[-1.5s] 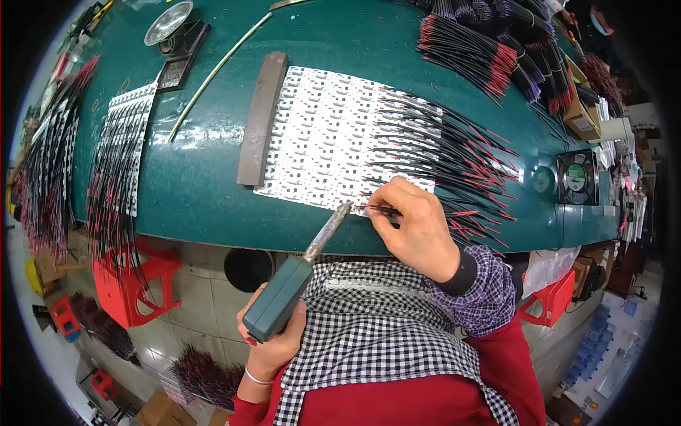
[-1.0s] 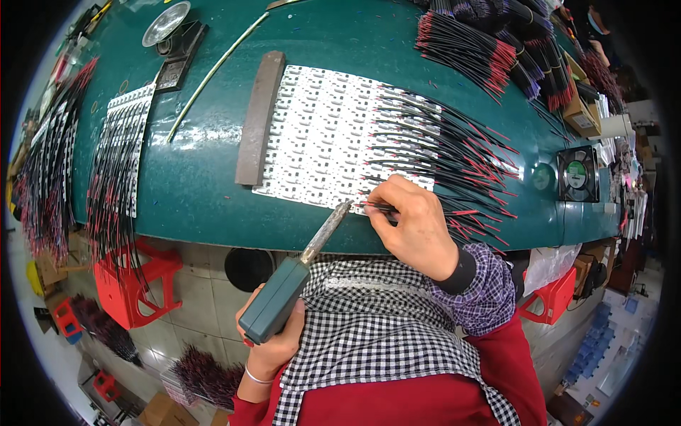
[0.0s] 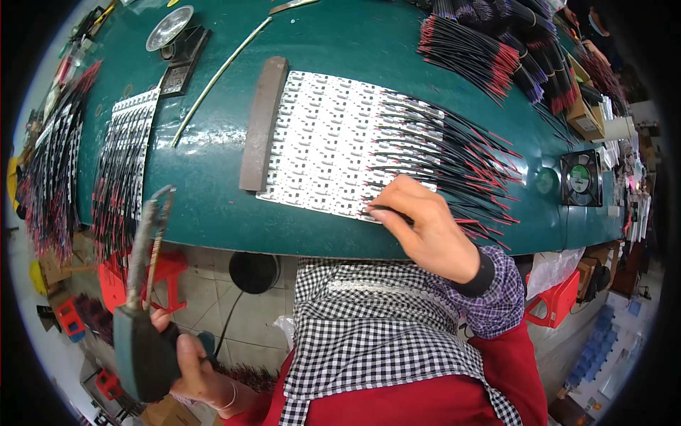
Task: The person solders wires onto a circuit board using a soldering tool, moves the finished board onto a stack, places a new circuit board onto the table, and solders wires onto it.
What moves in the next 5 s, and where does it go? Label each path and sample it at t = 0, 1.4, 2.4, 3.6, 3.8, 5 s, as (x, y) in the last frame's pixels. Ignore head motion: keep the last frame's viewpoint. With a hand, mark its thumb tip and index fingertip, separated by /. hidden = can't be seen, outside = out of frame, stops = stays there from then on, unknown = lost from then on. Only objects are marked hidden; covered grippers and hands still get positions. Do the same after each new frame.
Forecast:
green soldering gun: (144, 325) (277, 282) (277, 288) (260, 282) (258, 282) (271, 278)
few black wires with red tips: (396, 213) (365, 209) (370, 203) stops
left hand: (180, 342)/(158, 318) (287, 306)/(281, 295) (292, 310)/(279, 293) (280, 305)/(266, 283) (279, 304)/(267, 284) (286, 297)/(275, 283)
right hand: (377, 218)/(376, 212) (348, 207)/(354, 204) (350, 203)/(356, 202) (363, 204)/(365, 199) (367, 203)/(366, 196) (350, 195)/(354, 193)

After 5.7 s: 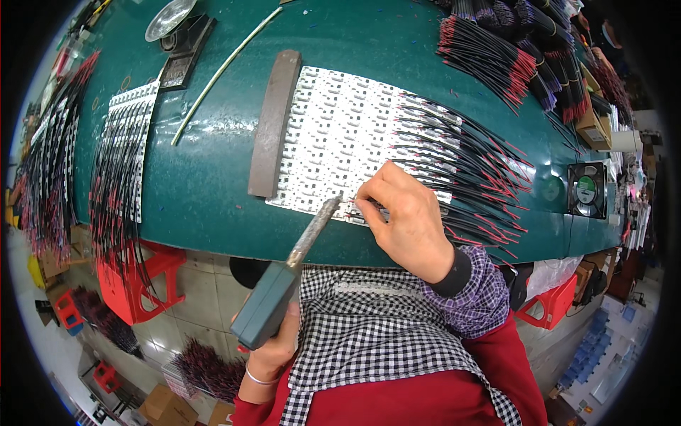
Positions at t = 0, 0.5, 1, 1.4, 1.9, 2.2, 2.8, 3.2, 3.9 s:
green soldering gun: (276, 285) (232, 248) (241, 232) (221, 217) (208, 180) (274, 159) (313, 152) (305, 153) (306, 153)
handful of black wires with red tips: hidden hidden (492, 84) (516, 69) (441, 103) (441, 113) stops
left hand: (292, 307)/(283, 294) (261, 279)/(239, 245) (271, 262)/(246, 231) (255, 247)/(230, 216) (250, 210)/(221, 175) (294, 199)/(270, 164) (328, 191)/(315, 164) (324, 188)/(312, 179) (324, 190)/(309, 183)
right hand: (363, 201)/(367, 200) (495, 112)/(494, 93) (466, 77)/(466, 71) (465, 65)/(466, 59) (407, 95)/(407, 87) (393, 101)/(397, 95) (391, 105)/(390, 96) (390, 103)/(393, 95) (387, 95)/(390, 93)

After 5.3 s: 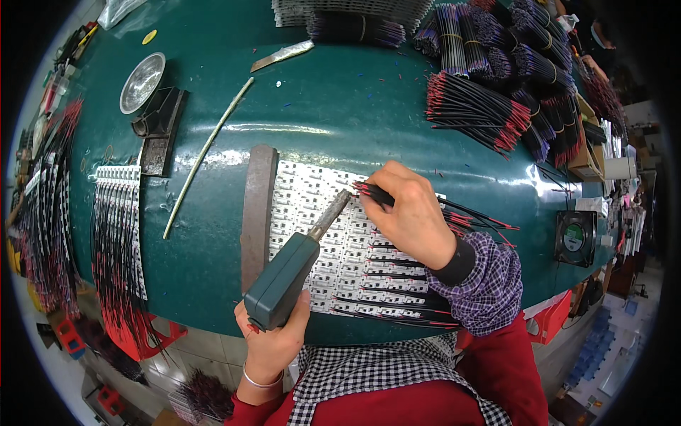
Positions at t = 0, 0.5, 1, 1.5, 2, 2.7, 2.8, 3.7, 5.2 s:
green soldering gun: (294, 261) (288, 264) (275, 273) (263, 277) (291, 274) (288, 278) (292, 277) (263, 286) (282, 291)
handful of black wires with red tips: (420, 210) (420, 205) (421, 207) (419, 222) (417, 222) (417, 217) (418, 218) (417, 238) (416, 227)
left hand: (307, 293)/(296, 288) (303, 298)/(291, 291) (292, 307)/(278, 288) (281, 309)/(263, 286) (304, 307)/(294, 298) (298, 309)/(288, 299) (302, 309)/(294, 300) (280, 318)/(260, 294) (297, 321)/(286, 311)
right hand: (369, 201)/(371, 190) (367, 194)/(372, 187) (367, 195)/(370, 187) (372, 215)/(373, 201) (369, 219)/(370, 206) (369, 210)/(374, 205) (369, 210)/(373, 205) (374, 233)/(372, 219) (368, 224)/(368, 213)

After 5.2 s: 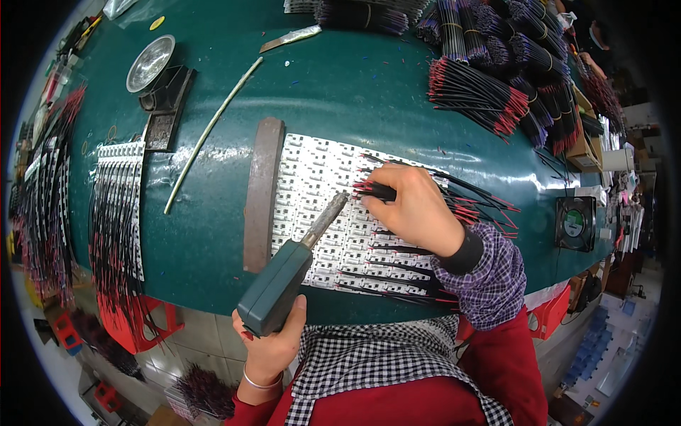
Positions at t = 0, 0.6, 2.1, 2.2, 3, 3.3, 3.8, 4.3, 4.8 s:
green soldering gun: (285, 267) (274, 273) (289, 279) (290, 279) (289, 283) (267, 291) (261, 292) (283, 291) (283, 292)
handful of black wires with red tips: (420, 202) (422, 201) (416, 221) (416, 222) (414, 216) (414, 218) (417, 234) stops
left hand: (300, 299)/(289, 289) (290, 305)/(279, 288) (304, 309)/(292, 299) (304, 309)/(292, 299) (304, 313)/(293, 306) (288, 317)/(273, 300) (282, 319)/(262, 298) (296, 321)/(283, 301) (297, 321)/(285, 303)
right hand: (373, 199)/(373, 189) (370, 199)/(370, 188) (367, 215)/(371, 205) (367, 215)/(371, 205) (366, 211)/(369, 203) (368, 213)/(367, 202) (370, 228)/(372, 214) (366, 227)/(372, 220) (363, 230)/(373, 226)

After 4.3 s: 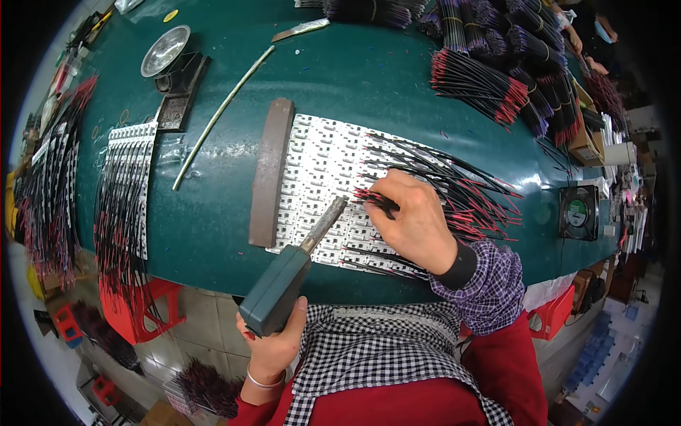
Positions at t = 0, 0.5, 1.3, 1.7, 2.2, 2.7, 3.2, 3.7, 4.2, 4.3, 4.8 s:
green soldering gun: (286, 271) (286, 272) (283, 276) (286, 279) (257, 288) (281, 285) (279, 285) (286, 286) (290, 288) (290, 287) (271, 297)
left hand: (298, 302)/(286, 281) (299, 303)/(288, 283) (296, 306)/(285, 288) (302, 308)/(292, 297) (280, 313)/(260, 289) (294, 314)/(284, 293) (295, 315)/(281, 293) (300, 315)/(291, 301) (302, 314)/(294, 302) (302, 315)/(294, 304) (289, 322)/(276, 302)
right hand: (370, 206)/(376, 200) (368, 208)/(377, 206) (370, 202)/(378, 202) (370, 200)/(375, 198) (387, 195)/(386, 185) (366, 218)/(375, 213) (366, 219)/(373, 214) (367, 218)/(376, 216) (365, 214)/(371, 211) (365, 214)/(371, 212) (379, 209)/(379, 203)

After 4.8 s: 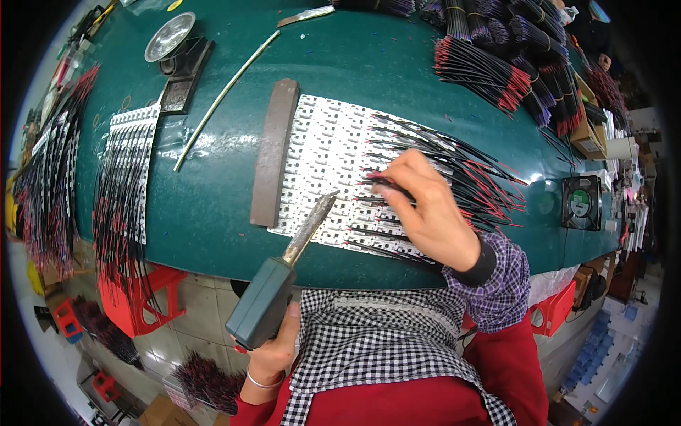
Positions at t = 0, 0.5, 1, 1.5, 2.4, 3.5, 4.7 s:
green soldering gun: (271, 282) (280, 284) (285, 284) (289, 287) (172, 232) (276, 180) (286, 174)
handful of black wires with red tips: (426, 202) (415, 220) (415, 218) (414, 212) (446, 131) (413, 128) (411, 125)
left hand: (289, 309)/(277, 286) (296, 314)/(281, 289) (299, 311)/(289, 296) (299, 311)/(293, 299) (210, 262)/(173, 228) (287, 222)/(275, 195) (297, 207)/(287, 198)
right hand: (383, 189)/(383, 182) (367, 214)/(371, 206) (368, 214)/(373, 208) (370, 212)/(372, 205) (413, 130)/(402, 111) (361, 117)/(368, 118) (359, 114)/(368, 119)

